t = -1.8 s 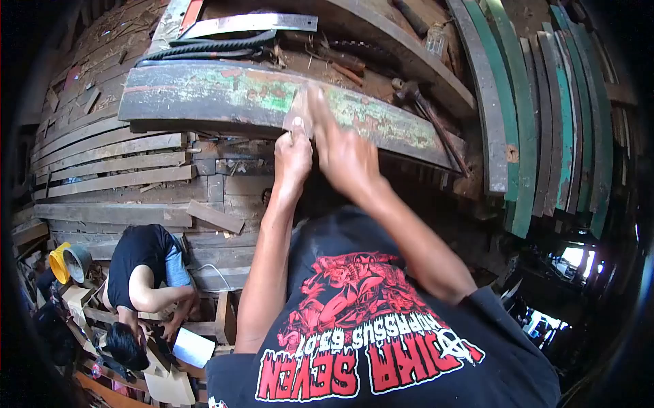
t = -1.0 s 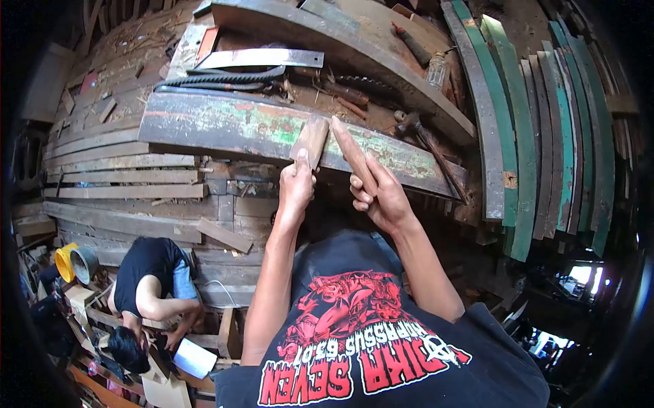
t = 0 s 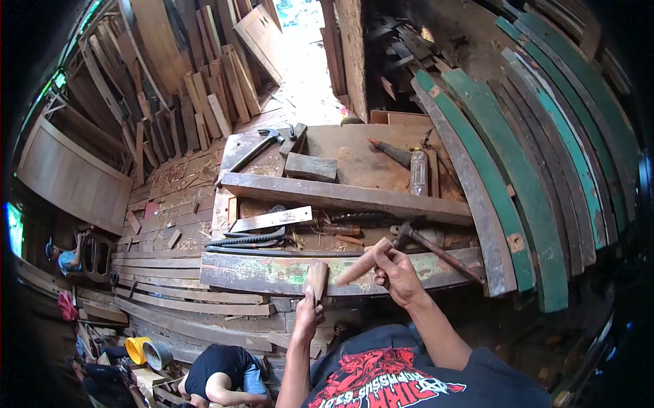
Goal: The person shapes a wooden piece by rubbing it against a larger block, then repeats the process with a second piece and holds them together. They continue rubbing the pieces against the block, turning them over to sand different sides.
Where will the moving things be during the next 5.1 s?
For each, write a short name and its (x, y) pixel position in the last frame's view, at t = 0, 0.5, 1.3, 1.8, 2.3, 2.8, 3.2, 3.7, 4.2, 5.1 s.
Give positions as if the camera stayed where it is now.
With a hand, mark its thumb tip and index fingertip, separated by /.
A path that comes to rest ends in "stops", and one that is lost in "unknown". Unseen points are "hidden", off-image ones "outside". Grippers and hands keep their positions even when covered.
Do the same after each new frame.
tapered wooden peg: (364, 262) (381, 264) (337, 262) (313, 275) (303, 279) (299, 293) (276, 292) (276, 262) (285, 263) (251, 276)
folded brown sandpaper: (316, 279) (316, 280) (224, 287) (210, 281) (255, 273) (245, 280) (252, 280) (221, 268) (237, 271) (235, 270)
left hand: (308, 286)/(314, 305) (308, 287)/(321, 299) (224, 297)/(242, 309) (211, 291)/(225, 298) (250, 284)/(257, 292) (242, 292)/(252, 307) (248, 290)/(257, 301) (215, 278)/(223, 289) (232, 281)/(242, 295) (231, 280)/(246, 296)
right hand: (377, 250)/(368, 250) (378, 234)/(371, 248) (317, 265)/(330, 268) (309, 290)/(305, 267) (298, 292)/(297, 268) (286, 303)/(302, 291) (267, 306)/(277, 289) (268, 275)/(276, 262) (277, 273)/(280, 259) (253, 277)/(261, 273)

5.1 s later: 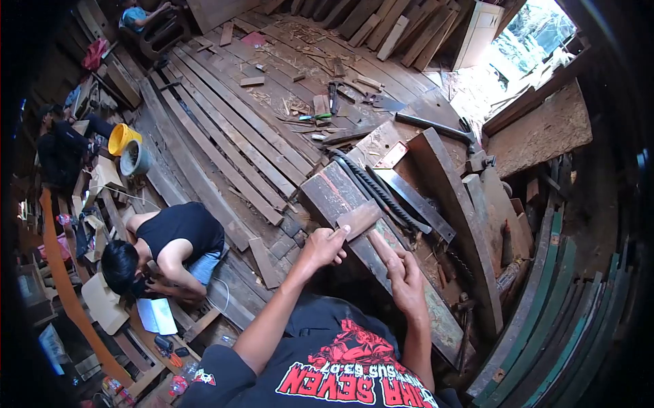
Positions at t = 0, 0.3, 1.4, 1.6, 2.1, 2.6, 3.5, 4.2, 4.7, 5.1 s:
tapered wooden peg: (382, 251) (380, 245) (356, 271) (369, 249) (363, 226) (353, 233) (348, 228) (354, 219) (364, 207) (361, 224)
right hand: (392, 260)/(392, 256) (386, 253)/(388, 243) (354, 282)/(360, 262) (369, 259)/(378, 245) (364, 235)/(366, 209) (355, 236)/(358, 210) (350, 234)/(347, 208) (356, 229)/(358, 203) (366, 219)/(368, 196) (360, 229)/(362, 202)

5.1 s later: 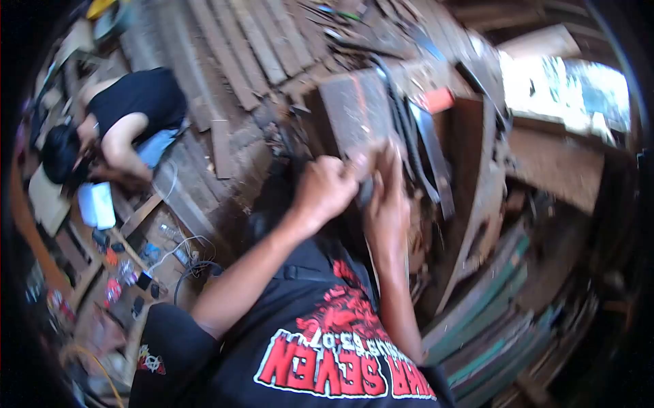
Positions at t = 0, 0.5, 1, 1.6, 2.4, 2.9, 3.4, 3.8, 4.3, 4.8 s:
tapered wooden peg: (384, 166) (382, 140) (376, 169) (380, 166) (428, 201) (439, 234) (429, 246) (411, 239) (393, 227) (413, 242)
folded brown sandpaper: (369, 158) (367, 156) (376, 151) (373, 149) (376, 154) (404, 171) (434, 212) (425, 201) (415, 189) (415, 189)
small flat wooden block: hidden hidden hidden hidden hidden hidden (440, 197) (425, 199) (408, 186) (423, 201)
left hand: (363, 158)/(342, 182) (361, 155)/(340, 183) (357, 155)/(339, 179) (360, 153)/(338, 179) (362, 151)/(335, 180) (378, 173)/(361, 184) (427, 209)/(411, 209) (397, 214)/(395, 196) (409, 207)/(393, 204) (428, 217)/(425, 207)
right hand: (380, 172)/(399, 141) (384, 153)/(395, 126) (370, 182)/(383, 153) (375, 178)/(391, 150) (433, 210)/(419, 207) (441, 249)/(425, 235) (432, 249)/(414, 238) (405, 253)/(409, 234) (396, 240)/(388, 235) (417, 250)/(411, 245)

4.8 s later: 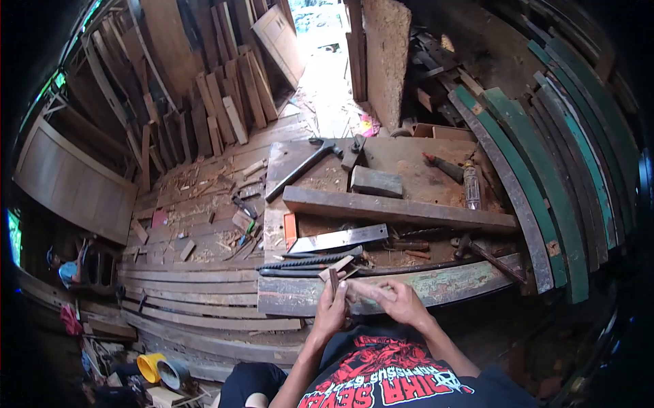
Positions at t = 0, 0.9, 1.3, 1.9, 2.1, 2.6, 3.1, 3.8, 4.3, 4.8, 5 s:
tapered wooden peg: (370, 292) (407, 277) (416, 270) (403, 279) (411, 284) (413, 288) (415, 288) stops
folded brown sandpaper: (340, 269) (340, 269) (340, 269) (340, 269) (344, 269) (339, 271) (334, 273) (338, 264) (337, 266) (363, 271) (375, 288)
small flat wooden block: (333, 283) (363, 302) (382, 304) (367, 293) (362, 282) (340, 277) (332, 284) (339, 259) (338, 256) (361, 267) (373, 279)
left hand: (344, 283)/(345, 276) (379, 296)/(370, 295) (396, 299)/(385, 294) (383, 287)/(372, 283) (374, 284)/(352, 269) (349, 279)/(336, 263) (338, 289)/(330, 275) (352, 270)/(333, 265) (337, 268)/(333, 260) (368, 268)/(363, 261) (380, 288)/(371, 283)
right hand: (372, 294)/(379, 289) (415, 276)/(414, 272) (425, 269)/(423, 264) (409, 284)/(412, 271) (419, 285)/(422, 276) (424, 288)/(425, 282) (424, 288)/(425, 282) (428, 288)/(430, 281) stops

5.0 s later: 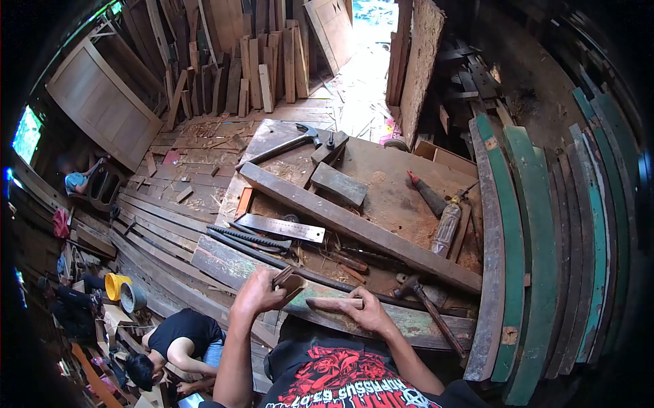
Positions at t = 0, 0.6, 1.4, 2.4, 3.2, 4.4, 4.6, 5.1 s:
folded brown sandpaper: (291, 287) (292, 284) (288, 281) (297, 287) (304, 288) (306, 295) stops
small flat wooden block: (282, 276) (278, 274) (279, 279) (292, 285) (298, 285) (304, 287) (305, 285) (299, 280)
left hand: (283, 288)/(280, 279) (293, 276)/(271, 264) (297, 287)/(271, 271) (305, 294)/(291, 284) (308, 288)/(299, 297) (312, 292)/(299, 293) (310, 288)/(299, 289) (306, 282)/(295, 287)
right hand: (340, 306)/(350, 300) (342, 302)/(351, 297) (345, 301)/(351, 298) stops

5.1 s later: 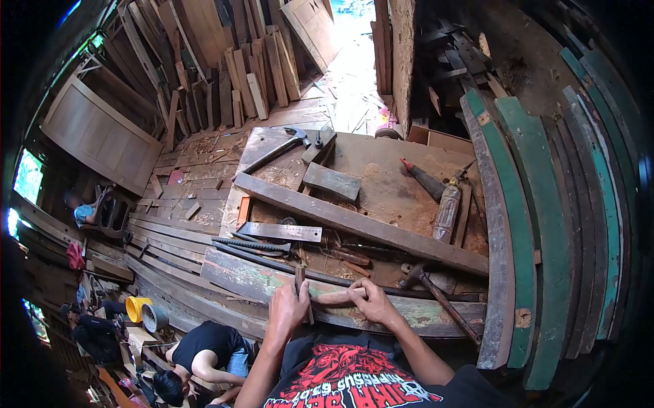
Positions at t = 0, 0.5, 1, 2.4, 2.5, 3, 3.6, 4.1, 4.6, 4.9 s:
folded brown sandpaper: (307, 294) (304, 293) (306, 297) (268, 275) (272, 276) (276, 284) (292, 290) stops
small flat wooden block: (299, 280) (296, 280) (304, 280) (272, 260) (276, 262) (281, 268) (277, 271) hidden hidden hidden
left hand: (306, 283)/(297, 289) (301, 281)/(294, 286) (299, 288)/(291, 272) (277, 276)/(267, 266) (280, 276)/(269, 265) (277, 277)/(269, 268) (279, 280)/(265, 263) (275, 291)/(285, 275) (284, 296)/(283, 281) (283, 300)/(280, 285)

